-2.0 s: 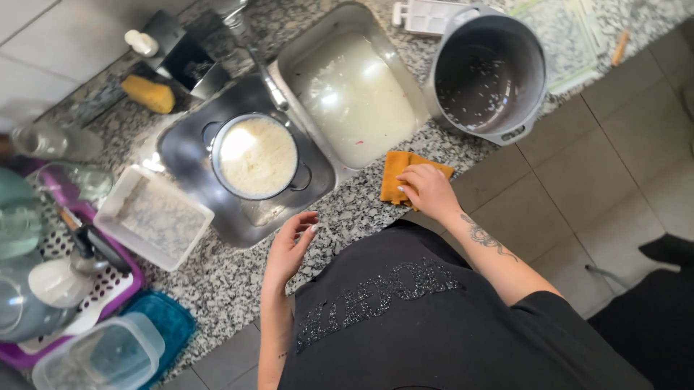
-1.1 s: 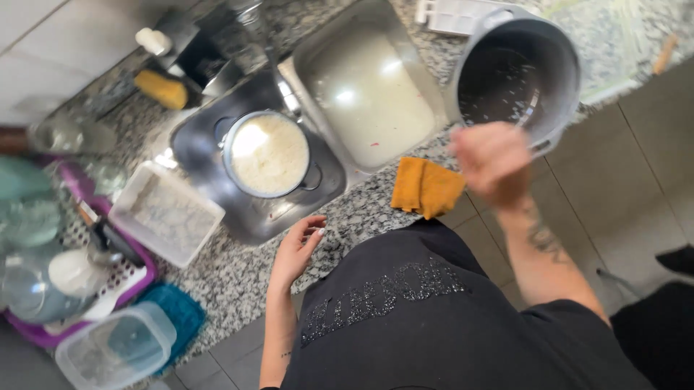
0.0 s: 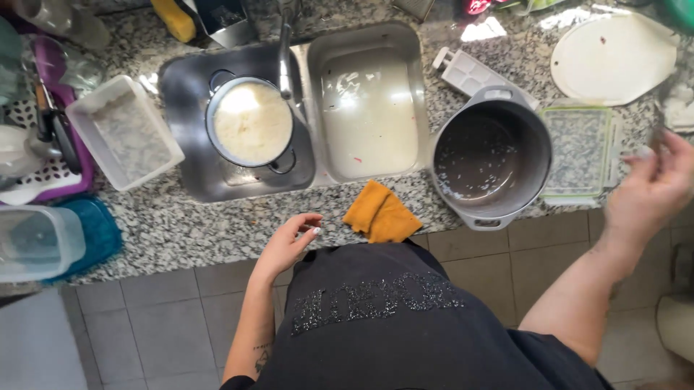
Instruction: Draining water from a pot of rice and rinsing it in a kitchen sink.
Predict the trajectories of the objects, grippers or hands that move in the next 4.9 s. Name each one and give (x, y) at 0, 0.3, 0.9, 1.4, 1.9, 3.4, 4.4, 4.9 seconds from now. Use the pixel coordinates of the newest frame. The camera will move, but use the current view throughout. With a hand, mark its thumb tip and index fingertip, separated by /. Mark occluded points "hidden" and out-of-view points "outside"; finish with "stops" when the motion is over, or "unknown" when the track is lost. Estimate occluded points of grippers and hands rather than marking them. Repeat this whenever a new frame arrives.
fork with wooden handle: (658, 128) (379, 137) (388, 130) (387, 129) (385, 134) (389, 127) (387, 128) (396, 132)
left hand: (316, 229)/(322, 219) (249, 246)/(253, 259) (232, 236)/(240, 252) stops
right hand: (653, 156)/(660, 135) (396, 146)/(399, 143) (394, 133)/(395, 136) (390, 133)/(391, 134) (386, 138)/(387, 138) (396, 136)/(400, 136) (395, 132)/(393, 131) (402, 141)/(401, 138)

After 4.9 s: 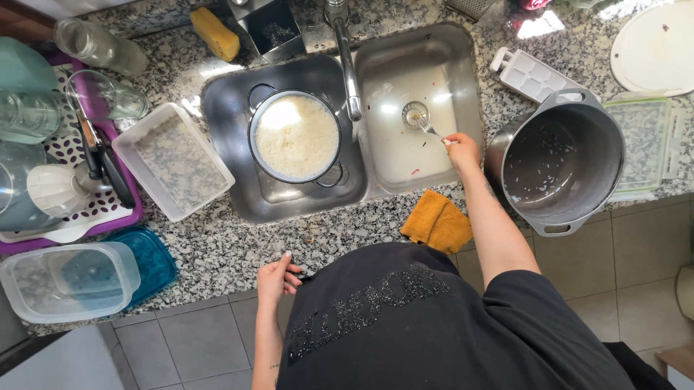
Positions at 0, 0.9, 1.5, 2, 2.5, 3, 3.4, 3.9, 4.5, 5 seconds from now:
fork with wooden handle: (438, 135) (428, 93) (430, 91) (429, 121) (432, 129) (429, 132) (433, 117) (430, 113) (422, 117) (428, 124)
right hand: (446, 144)/(445, 141) (432, 117)/(434, 113) (428, 119)/(431, 111) (440, 130)/(438, 129) (437, 136)/(435, 134) (437, 140)/(436, 135) (438, 127)/(440, 130) (437, 123)/(440, 121) (436, 120)/(433, 118) (439, 128)/(437, 129)

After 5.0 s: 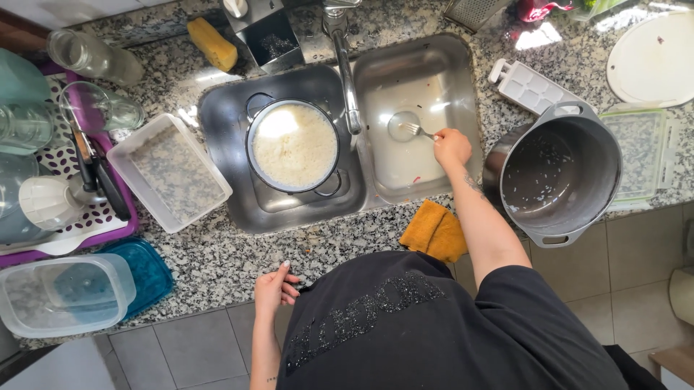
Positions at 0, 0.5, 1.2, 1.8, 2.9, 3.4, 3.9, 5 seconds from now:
fork with wooden handle: (426, 133) (426, 143) (435, 143) (433, 147) (425, 145) (430, 137) (425, 142) (429, 145)
right hand: (437, 137)/(435, 138) (435, 147)/(433, 147) (443, 149)/(442, 149) (441, 153)/(440, 153) (432, 150)/(432, 149) (439, 144)/(438, 144) (435, 147)/(431, 145) (438, 149)/(436, 149)

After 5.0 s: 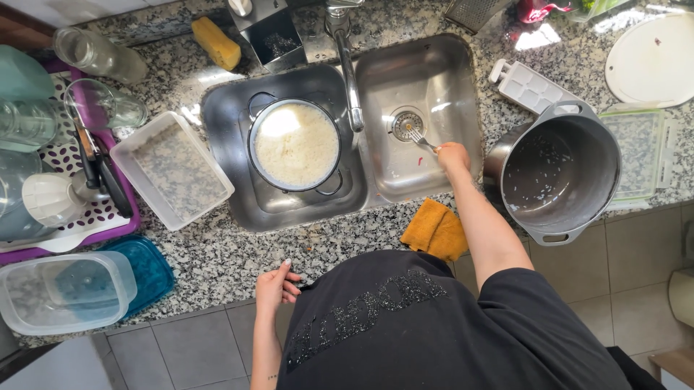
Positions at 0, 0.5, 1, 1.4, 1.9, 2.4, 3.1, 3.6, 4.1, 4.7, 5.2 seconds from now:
fork with wooden handle: (428, 145) (432, 139) (409, 156) (380, 233) (396, 231) stops
two-handled colander of rice: (294, 145) (294, 145) (294, 145) (294, 145) (294, 145) (293, 147) (324, 152) (423, 130) (414, 115) (423, 132) (423, 132)
chrome faucet spout: (351, 87) (351, 87) (351, 87) (351, 87) (349, 87) (400, 53) (400, 53) (400, 53) (400, 53) (445, 72) (414, 79)
left hand: (289, 262)/(297, 278) (289, 261)/(297, 277) (302, 243)/(304, 248) (290, 192)/(265, 179) (362, 145)/(347, 106) (284, 119)/(250, 103) (274, 122)/(267, 114) (394, 91)/(386, 82) (393, 98)/(381, 77) (431, 84)/(442, 66) (431, 78)/(419, 81)
right hand: (437, 149)/(436, 149) (440, 144)/(439, 146) (419, 170)/(416, 160) (398, 235)/(396, 221) (318, 171)/(344, 170) (323, 175)/(336, 175) (360, 184)/(366, 185) (440, 172)/(447, 174) (427, 155)/(432, 157) (452, 209)/(453, 188) (469, 358)/(464, 345)

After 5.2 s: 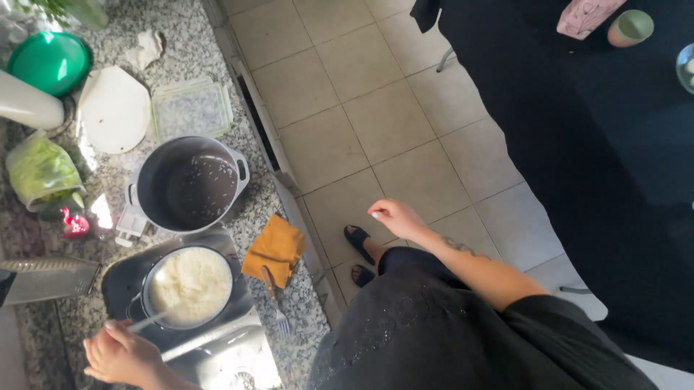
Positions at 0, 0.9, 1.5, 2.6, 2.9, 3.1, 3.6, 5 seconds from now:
chrome faucet spout: (112, 338) (131, 346) stops
left hand: (108, 324)/(123, 324) (237, 295)/(231, 292) (382, 153)/(382, 154) outside outside outside outside (361, 331)/(354, 324)
right hand: (375, 212)/(369, 215) (434, 259)/(423, 256) (476, 194)/(473, 214) outside outside outside outside (300, 269)/(280, 269)

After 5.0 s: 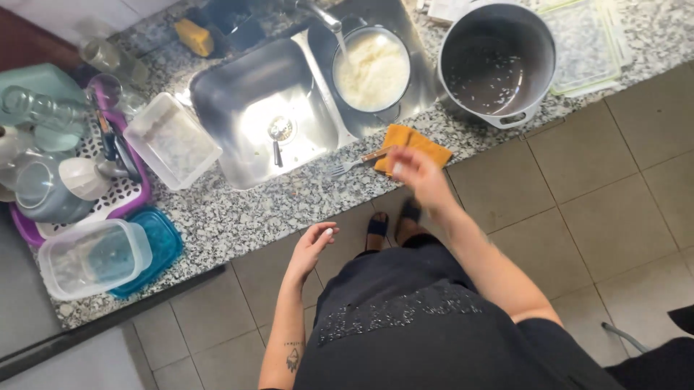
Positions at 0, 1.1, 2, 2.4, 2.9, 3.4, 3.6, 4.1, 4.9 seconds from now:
two-handled colander of rice: (372, 70) (367, 57) (319, 53) (335, 50) (338, 54) (334, 59) (353, 46) (361, 34) (317, 49)
left hand: (329, 231)/(334, 222) (318, 147)/(322, 142) (286, 84)/(282, 66) (300, 76)/(297, 56) (304, 84)/(303, 67) (300, 86)/(297, 68) (319, 76)/(317, 52) (323, 41)/(327, 36) (282, 69)/(279, 77)
right hand: (393, 171)/(393, 151) (388, 94)/(395, 96) (370, 95)/(379, 92) (384, 99)/(389, 94) (386, 103)/(392, 99) (384, 107)/(388, 102) (397, 101)/(400, 94) (398, 82)/(402, 76) (367, 48)/(372, 56)

